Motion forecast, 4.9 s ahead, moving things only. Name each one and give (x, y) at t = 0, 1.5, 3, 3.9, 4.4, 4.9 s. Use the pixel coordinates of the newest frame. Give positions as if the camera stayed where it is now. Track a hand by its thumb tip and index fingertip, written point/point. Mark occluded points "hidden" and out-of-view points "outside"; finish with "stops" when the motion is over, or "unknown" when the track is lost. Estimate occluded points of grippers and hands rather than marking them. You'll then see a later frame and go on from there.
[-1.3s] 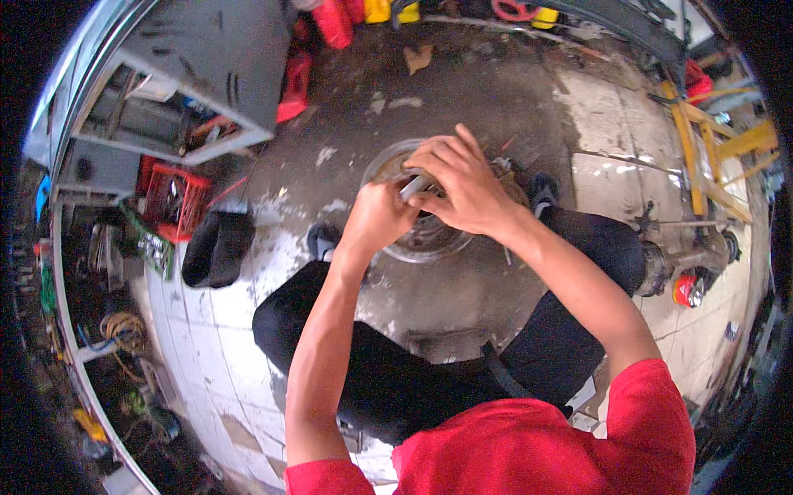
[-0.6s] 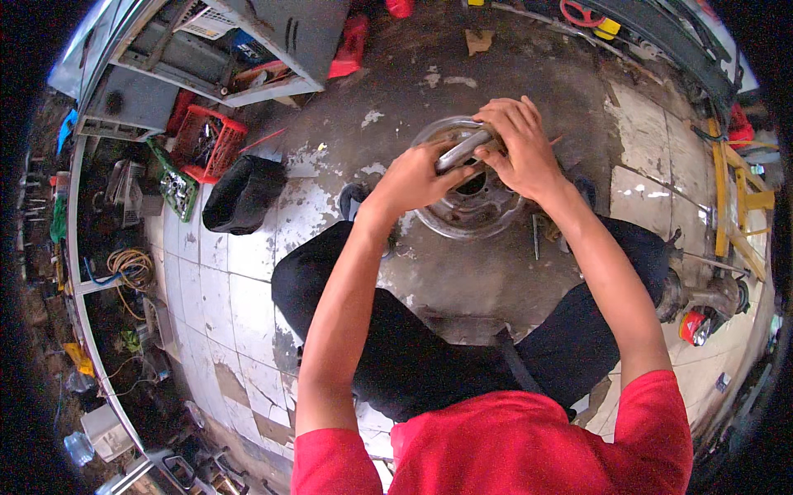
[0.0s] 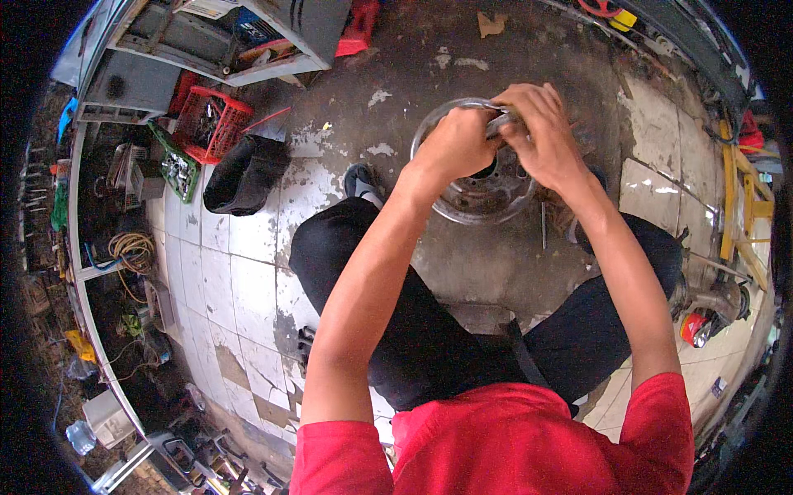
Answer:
left hand: (500, 137)/(497, 120) (494, 141)/(487, 119) (489, 149)/(483, 133) (487, 147)/(482, 131) (487, 148)/(480, 135) (476, 147)/(473, 133)
right hand: (497, 121)/(503, 98) (505, 108)/(515, 87) (512, 106)/(520, 97) (486, 118)/(513, 94) (473, 145)/(494, 99) (494, 114)/(515, 90)

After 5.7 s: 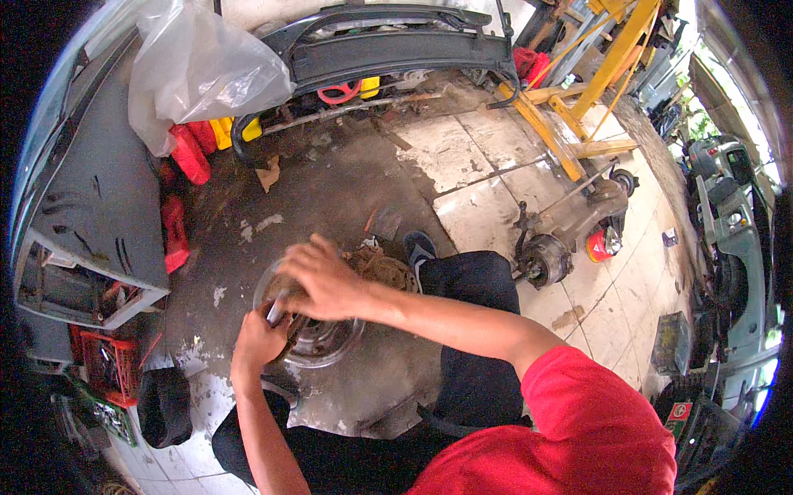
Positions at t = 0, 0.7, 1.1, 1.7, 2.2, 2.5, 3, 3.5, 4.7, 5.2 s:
round rusty metal brake assembly with gray shoe: (280, 314) (285, 306) (288, 298) (287, 302) (284, 297) (283, 296) (278, 308) stops
left hand: (285, 316)/(279, 304) (284, 314)/(276, 307) (286, 315)/(280, 301) (290, 309)/(278, 304) (283, 311)/(273, 301) (285, 306)/(275, 300) (285, 314)/(280, 296) (289, 308)/(279, 298) (291, 316)/(282, 298) (289, 311)/(281, 288)
right hand: (279, 310)/(281, 267) (284, 274)/(283, 260) (297, 259)/(299, 257) (291, 272)/(282, 251) (285, 288)/(284, 239) (282, 297)/(282, 241) (276, 321)/(279, 275) (278, 297)/(290, 263) (275, 313)/(276, 270) (273, 313)/(281, 282)

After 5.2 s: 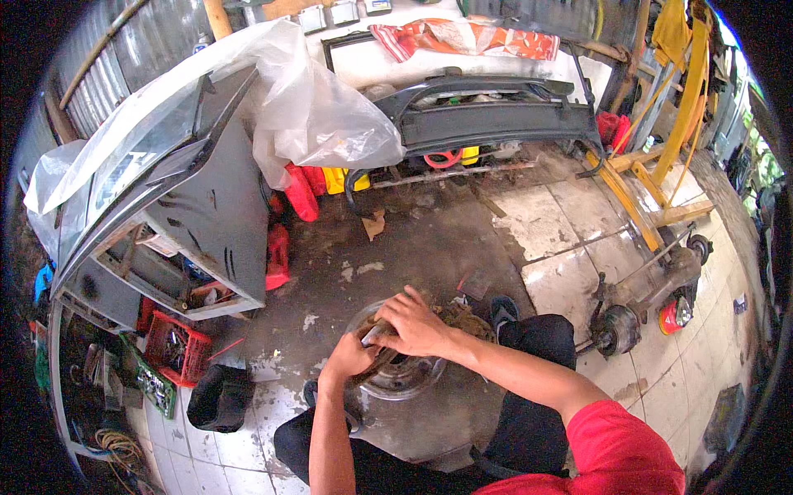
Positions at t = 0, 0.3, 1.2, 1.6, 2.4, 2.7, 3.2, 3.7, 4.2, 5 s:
right hand: (370, 340)/(381, 317) (369, 345)/(381, 325) (374, 330)/(389, 307) (384, 319)/(384, 305) (378, 323)/(390, 303) (376, 328)/(388, 305) (370, 342)/(382, 320) (375, 329)/(391, 311) (368, 355)/(375, 327) (369, 347)/(382, 319)

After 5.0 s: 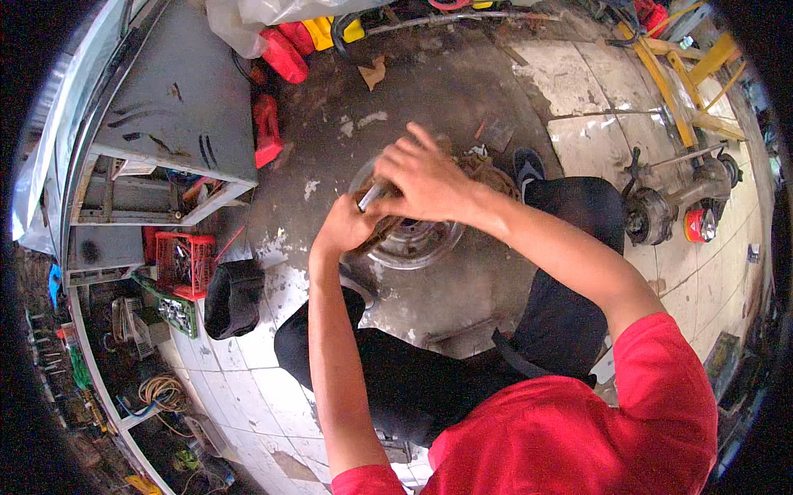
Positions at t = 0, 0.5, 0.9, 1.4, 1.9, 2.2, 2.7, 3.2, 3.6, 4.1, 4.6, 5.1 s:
round rusty metal brake assembly with gray shoe: (374, 202) (389, 192) (376, 194) (386, 188) (368, 212) (368, 215) (370, 208) (394, 186) (384, 198) stops
left hand: (387, 209)/(379, 194) (382, 204)/(376, 184) (379, 207)/(370, 185) (381, 196)/(369, 178) (377, 207)/(364, 202) (374, 211)/(359, 211) (379, 205)/(371, 197) (388, 199)/(386, 182) (390, 203)/(381, 183) (385, 204)/(376, 194) (380, 198)/(374, 189) (384, 201)/(370, 200)
right hand: (373, 211)/(386, 174) (392, 162)/(409, 147) (382, 164)/(394, 155) (390, 158)/(401, 147) (355, 190)/(369, 187) (358, 194)/(365, 191) (366, 192)/(381, 179) (393, 157)/(403, 151) (379, 171)/(390, 163) (395, 156)/(401, 147) (387, 167)/(384, 162) (389, 164)/(386, 159)

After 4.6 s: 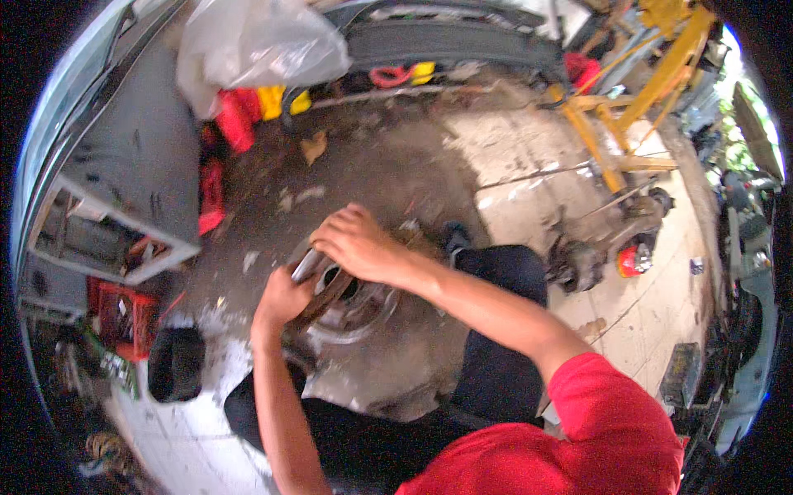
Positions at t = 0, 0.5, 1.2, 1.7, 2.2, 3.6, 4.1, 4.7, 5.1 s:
round rusty metal brake assembly with gray shoe: (315, 272) (316, 275) (315, 281) (311, 283) (312, 278) (320, 274) (340, 249) (322, 277) (319, 269)
left hand: (313, 278)/(307, 269) (317, 280)/(304, 279) (322, 279)/(310, 274) (319, 282)/(309, 273) (315, 280)/(306, 277) (319, 282)/(315, 259) (330, 267)/(325, 252) (326, 279)/(319, 259) (322, 278)/(315, 257)
right hand: (320, 249)/(316, 244) (321, 247)/(319, 241) (315, 258)/(317, 252) (311, 262)/(312, 254) (312, 252)/(318, 243) (324, 265)/(324, 248) (351, 212)/(353, 213) (330, 248)/(329, 238) (326, 246)/(330, 229)

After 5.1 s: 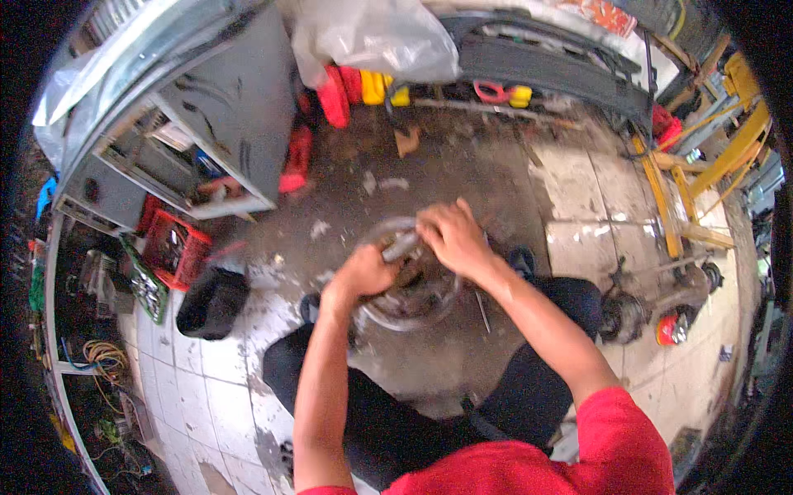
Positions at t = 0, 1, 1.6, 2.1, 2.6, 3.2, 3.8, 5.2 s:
round rusty metal brake assembly with gray shoe: (403, 251) (400, 256) (391, 264) (403, 256) (401, 259) (401, 254) (400, 253) (415, 250)
left hand: (404, 260)/(401, 240) (400, 263)/(394, 251) (395, 263)/(390, 251) (399, 266)/(393, 252) (400, 266)/(393, 253) (399, 260)/(387, 254) (403, 263)/(397, 252) (406, 264)/(404, 244)
right hand: (416, 232)/(422, 219) (423, 228)/(415, 221) (399, 246)/(400, 238) (421, 225)/(425, 224) (420, 236)/(414, 230) (414, 246)/(427, 209) (421, 238)/(428, 210) (439, 234)/(432, 214)

